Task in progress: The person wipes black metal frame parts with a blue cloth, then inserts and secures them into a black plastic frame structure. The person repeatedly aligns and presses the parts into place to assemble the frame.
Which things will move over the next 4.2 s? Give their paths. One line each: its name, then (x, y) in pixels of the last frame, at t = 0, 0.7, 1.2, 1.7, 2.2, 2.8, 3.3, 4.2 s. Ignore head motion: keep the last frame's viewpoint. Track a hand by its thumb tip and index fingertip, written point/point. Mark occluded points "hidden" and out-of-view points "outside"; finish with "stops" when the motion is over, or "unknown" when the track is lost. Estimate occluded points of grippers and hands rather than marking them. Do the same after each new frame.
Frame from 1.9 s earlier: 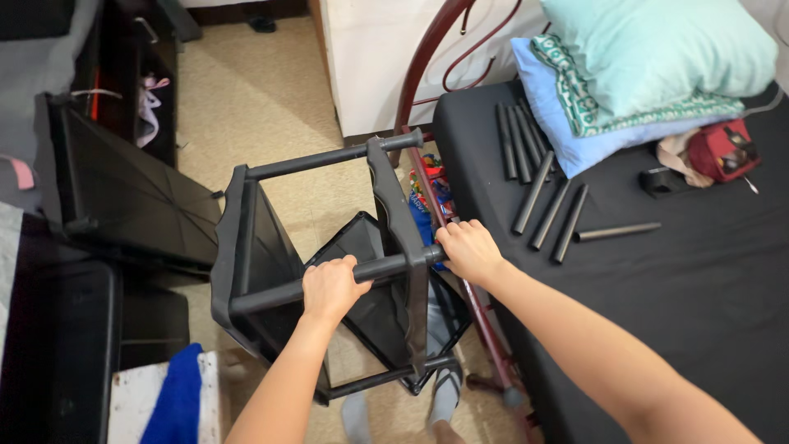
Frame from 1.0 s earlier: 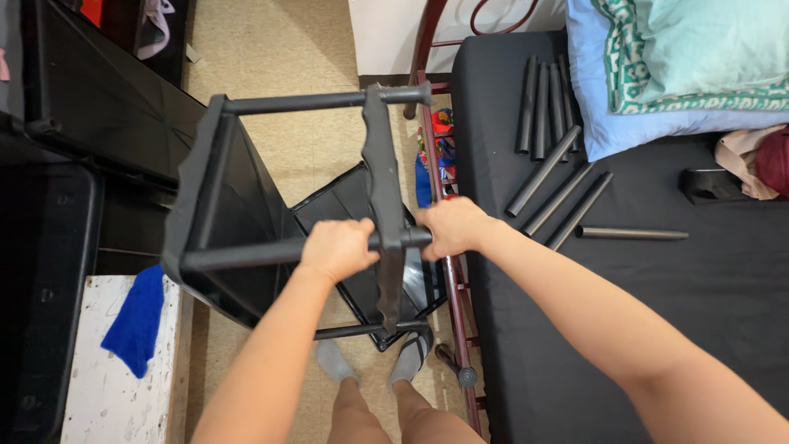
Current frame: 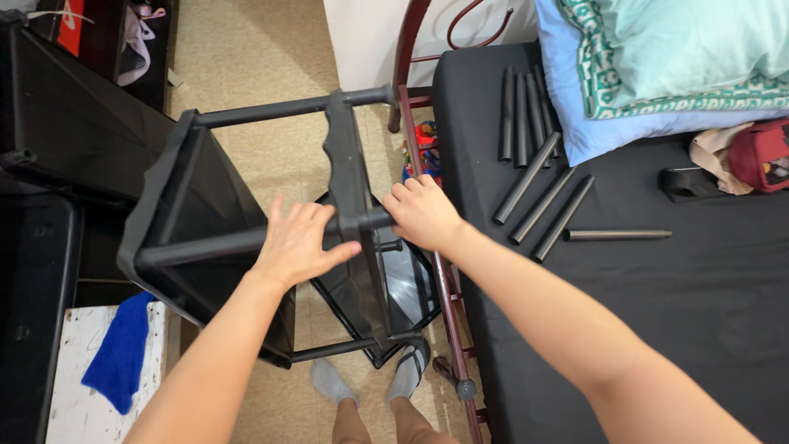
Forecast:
short black flared rack foot: (372, 95) (376, 99) (382, 102) (383, 102) (386, 104) (384, 103) (388, 103) (376, 109)
left hand: (360, 252)/(332, 212) (358, 263)/(330, 227) (360, 259)/(334, 227) stops
right hand: (397, 231)/(392, 207) (396, 237)/(385, 217) (392, 236)/(389, 214) (391, 238)/(393, 202) (406, 245)/(408, 219) (397, 240)/(395, 207) (404, 246)/(403, 215) (401, 242)/(409, 220)

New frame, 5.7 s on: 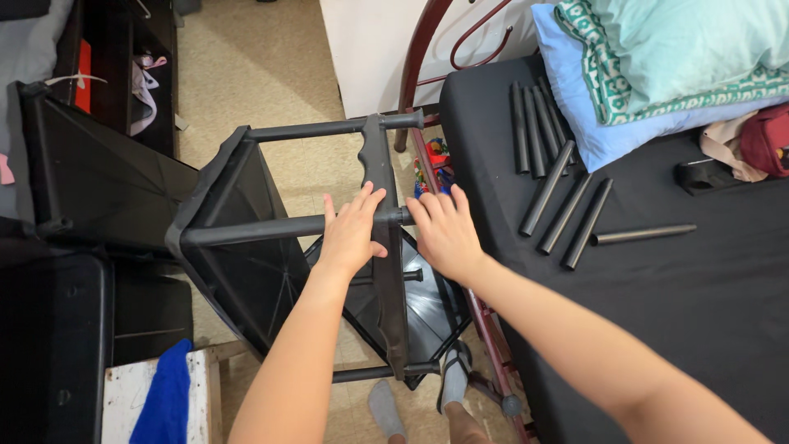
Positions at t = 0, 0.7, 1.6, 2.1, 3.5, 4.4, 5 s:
black plastic shelf rack: (302, 247) (307, 234) (378, 189) (364, 202) (360, 179) (347, 186) (392, 186)
black tube: (547, 187) (547, 187) (547, 187) (547, 187) (547, 187) (545, 184) (607, 231)
black tube: (565, 213) (565, 213) (547, 220) (566, 225) (500, 123) hidden hidden
black tube: (588, 223) (588, 223) (588, 223) (584, 225) (518, 133) hidden hidden
short black flared rack foot: (413, 215) (422, 192) (429, 171) (401, 182) (399, 170) (399, 175) (415, 168)
short black flared rack foot: (404, 120) (412, 110) (452, 94) (432, 104) (429, 95) (425, 97) (451, 104)
left hand: (382, 258)/(383, 192) (390, 231)/(383, 169) (429, 183)/(393, 150) (399, 183)/(369, 169) (401, 173)/(371, 158) (400, 180)/(371, 164) (418, 166)/(387, 157)
right hand: (424, 230)/(409, 198) (436, 213)/(432, 174) (524, 241)/(547, 238) (546, 268)/(579, 242) (499, 171)/(520, 154) (503, 205)/(532, 178) (573, 242)/(599, 250)

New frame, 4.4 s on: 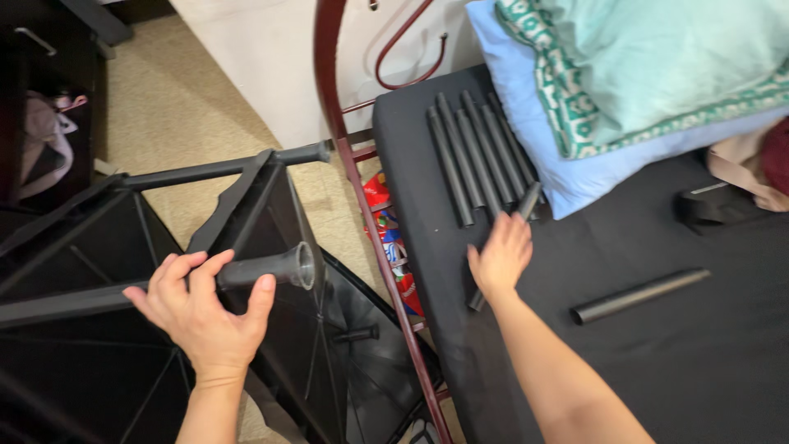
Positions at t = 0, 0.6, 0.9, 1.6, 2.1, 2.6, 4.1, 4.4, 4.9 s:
black plastic shelf rack: (179, 308) (239, 306) (250, 315) (206, 319) (195, 309) (165, 357) (156, 375) (150, 378) (151, 370)
black tube: (505, 244) (609, 289) (568, 307) (492, 168) hidden hidden hidden hidden hidden
black tube: (640, 296) (663, 286) (613, 288) (513, 151) hidden hidden hidden hidden hidden
short black flared rack foot: (275, 269) (318, 270) (336, 272) (298, 280) (279, 284) hidden (285, 334) (257, 352) (275, 340)
short black flared rack foot: (306, 153) (339, 161) (351, 162) (322, 157) (309, 153) (305, 172) (277, 198) (273, 200) (285, 189)
left hand: (272, 278)/(231, 260) (283, 267)/(241, 256) (298, 270)/(257, 259) (287, 283)/(249, 271) (277, 295)/(234, 276) (289, 316)/(251, 267) (269, 357)/(269, 307) (266, 347)/(276, 298) (258, 345)/(284, 288)
right hand: (473, 250)/(506, 215) (572, 290)/(609, 295) (540, 311)/(564, 309) (482, 203)/(503, 184) (491, 211)/(501, 174) (306, 326)/(274, 271) (334, 322)/(343, 297) (312, 312)/(305, 293) (308, 332)/(314, 306)

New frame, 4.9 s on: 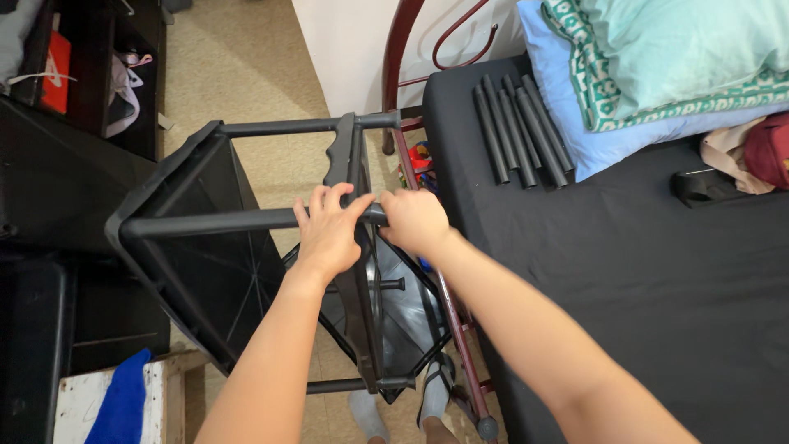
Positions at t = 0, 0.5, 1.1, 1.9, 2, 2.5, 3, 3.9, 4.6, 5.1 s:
black plastic shelf rack: (261, 253) (270, 239) (242, 273) (264, 326) (255, 331) (260, 335) (244, 345) (231, 342) (228, 336) (225, 337)
short black flared rack foot: (387, 215) (525, 252) (535, 249) stops
short black flared rack foot: (381, 120) (406, 105) (367, 129) (356, 191) (340, 184) (323, 191) (310, 207) (319, 214) (313, 217) (314, 220)
left hand: (343, 245)/(367, 201) (348, 224)/(362, 183) (318, 218)/(299, 206) (371, 267)/(356, 265) (359, 256)/(350, 265) (355, 257)/(325, 253) (307, 227)/(299, 246) (311, 232)/(309, 252) (308, 233)/(302, 252) (308, 233)/(301, 251)
right hand: (382, 239)/(388, 219) (509, 247)/(522, 244) (354, 229)/(363, 196) (411, 216)/(393, 179) (407, 208)/(384, 159) (371, 186)/(358, 174) (365, 220)/(366, 209) (357, 230)/(353, 208) (358, 223)/(348, 203) (355, 233)/(350, 207)

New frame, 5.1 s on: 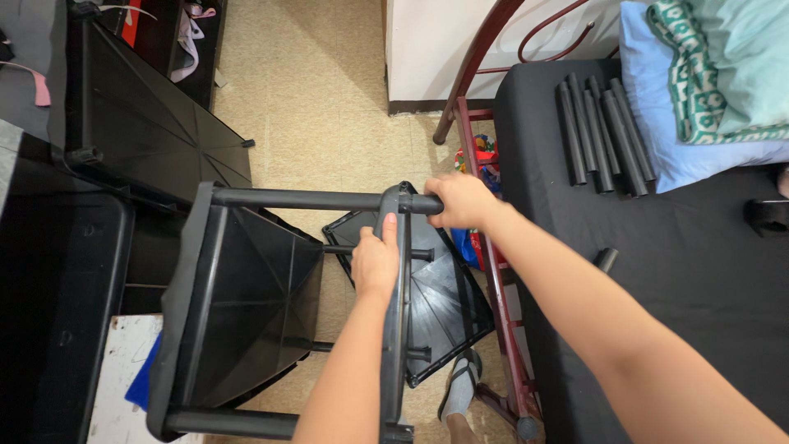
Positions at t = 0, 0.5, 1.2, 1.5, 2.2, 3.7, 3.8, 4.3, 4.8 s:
black plastic shelf rack: (293, 311) (292, 309) (290, 304) (295, 299) (309, 293) (309, 317) (316, 319) (294, 318) (295, 259)
short black flared rack foot: (432, 205) (437, 201) (440, 203) (448, 203) (449, 196) (587, 233) stops
left hand: (390, 216)/(372, 232) (398, 213)/(372, 232) (398, 218)/(382, 193) (410, 214)/(394, 189) (410, 208)/(393, 184) (398, 247)/(352, 196) (394, 242)/(346, 190) (382, 186)/(338, 175) (389, 364)/(349, 311)
right hand: (433, 223)/(431, 194) (451, 176)/(450, 192) (456, 182)/(458, 184) (464, 177)/(461, 195) (467, 185)/(467, 175) (479, 238)/(468, 239) (460, 241)/(451, 240) (349, 320)/(385, 294) (355, 239)/(382, 221)

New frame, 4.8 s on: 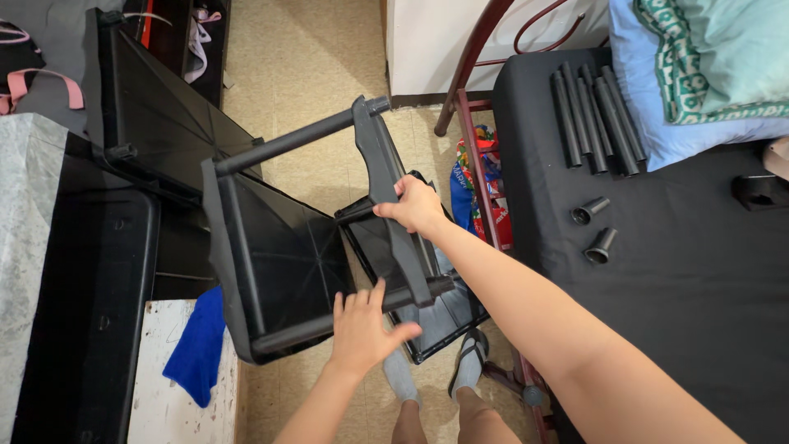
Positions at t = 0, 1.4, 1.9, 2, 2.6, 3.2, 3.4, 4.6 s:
black plastic shelf rack: (323, 234) (343, 233) (376, 255) (381, 265) (392, 284) (363, 256) (358, 252) (424, 237)
left hand: (416, 326)/(377, 280) (445, 274)/(387, 243) (428, 182)/(392, 187) (423, 177)/(382, 189) (379, 168)/(351, 176) (434, 200)/(373, 148) (446, 210)/(385, 150) (518, 187)/(465, 139)
right hand: (379, 214)/(402, 198) (368, 185)/(397, 178) (438, 276)/(438, 213) (507, 365)/(475, 275) (462, 262)/(453, 248) (458, 140)/(447, 122) (458, 143)/(452, 131) (545, 149)/(536, 139)

